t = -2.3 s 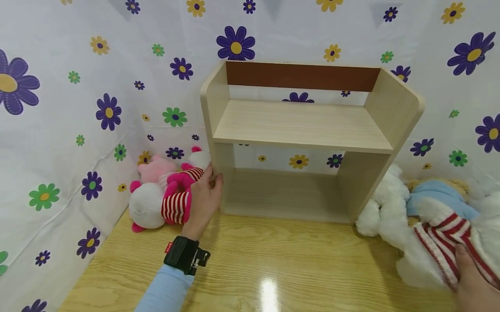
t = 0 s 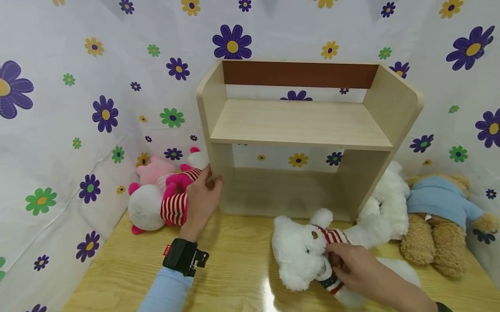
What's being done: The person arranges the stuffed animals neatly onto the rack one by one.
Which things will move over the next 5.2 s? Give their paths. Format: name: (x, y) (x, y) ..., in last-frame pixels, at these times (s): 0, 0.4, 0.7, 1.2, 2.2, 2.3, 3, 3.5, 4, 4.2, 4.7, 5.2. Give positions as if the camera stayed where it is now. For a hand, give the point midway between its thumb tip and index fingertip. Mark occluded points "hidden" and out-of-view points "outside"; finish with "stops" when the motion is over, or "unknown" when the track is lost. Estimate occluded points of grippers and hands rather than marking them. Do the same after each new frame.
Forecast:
white teddy bear in striped sweater: (328, 255) (334, 261) (334, 257) (333, 257) (301, 219) (296, 215) (285, 192) (275, 184) (265, 176) (263, 175) (254, 170) (252, 172)
left hand: (213, 168) (213, 169) (213, 168) (216, 172) (215, 174) (216, 174) (217, 175) (216, 175) (216, 176) (216, 176) (215, 179) (216, 181)
right hand: (313, 255) (317, 253) (316, 247) (317, 244) (291, 216) (287, 209) (274, 187) (263, 180) (258, 168) (257, 165) (255, 160) (247, 167)

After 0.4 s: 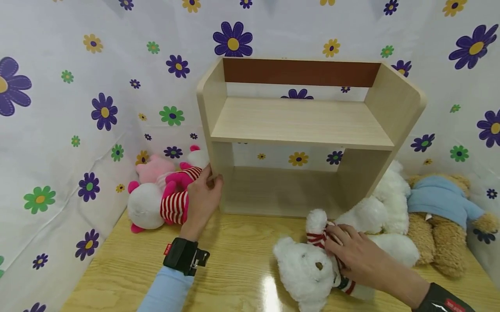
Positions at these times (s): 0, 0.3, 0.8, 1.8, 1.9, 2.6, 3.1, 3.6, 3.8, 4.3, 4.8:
white teddy bear in striped sweater: (334, 260) (334, 257) (333, 257) (301, 218) (297, 215) (286, 192) (276, 183) (265, 175) (263, 173) (255, 169) (252, 171)
left hand: (213, 167) (213, 167) (216, 171) (215, 173) (216, 173) (217, 174) (216, 174) (216, 175) (216, 175) (215, 178) (216, 180)
right hand: (317, 252) (316, 247) (317, 243) (291, 215) (288, 208) (275, 186) (263, 179) (258, 167) (258, 163) (255, 159) (247, 166)

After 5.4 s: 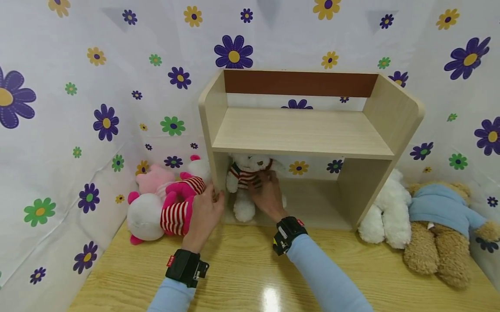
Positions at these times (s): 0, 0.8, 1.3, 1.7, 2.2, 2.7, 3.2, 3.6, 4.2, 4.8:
right hand: (244, 177) (244, 189) (236, 200) (233, 194) (235, 198) (247, 201) (259, 205) (274, 215) (296, 220) (325, 219)

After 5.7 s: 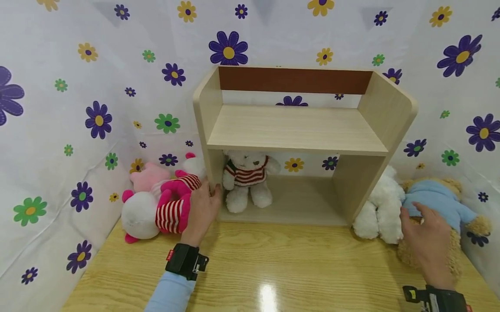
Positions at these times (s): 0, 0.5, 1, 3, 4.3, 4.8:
right hand: (391, 202) (432, 205) unknown

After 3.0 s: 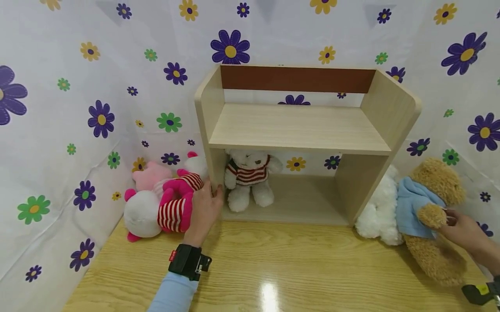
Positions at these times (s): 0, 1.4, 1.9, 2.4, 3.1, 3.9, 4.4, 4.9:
brown teddy bear in blue hoodie: hidden hidden hidden (436, 222) (410, 224) (344, 217) (326, 200) (318, 192)

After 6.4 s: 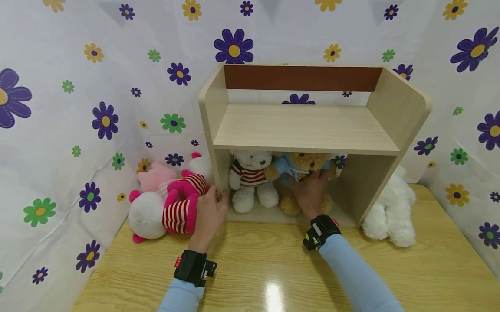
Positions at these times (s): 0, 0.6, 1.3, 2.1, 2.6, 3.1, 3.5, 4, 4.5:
brown teddy bear in blue hoodie: (302, 176) (291, 176) stops
right hand: (293, 166) (278, 171) (277, 179) (288, 182) (307, 196) (335, 213) (366, 209) (388, 204) (385, 202)

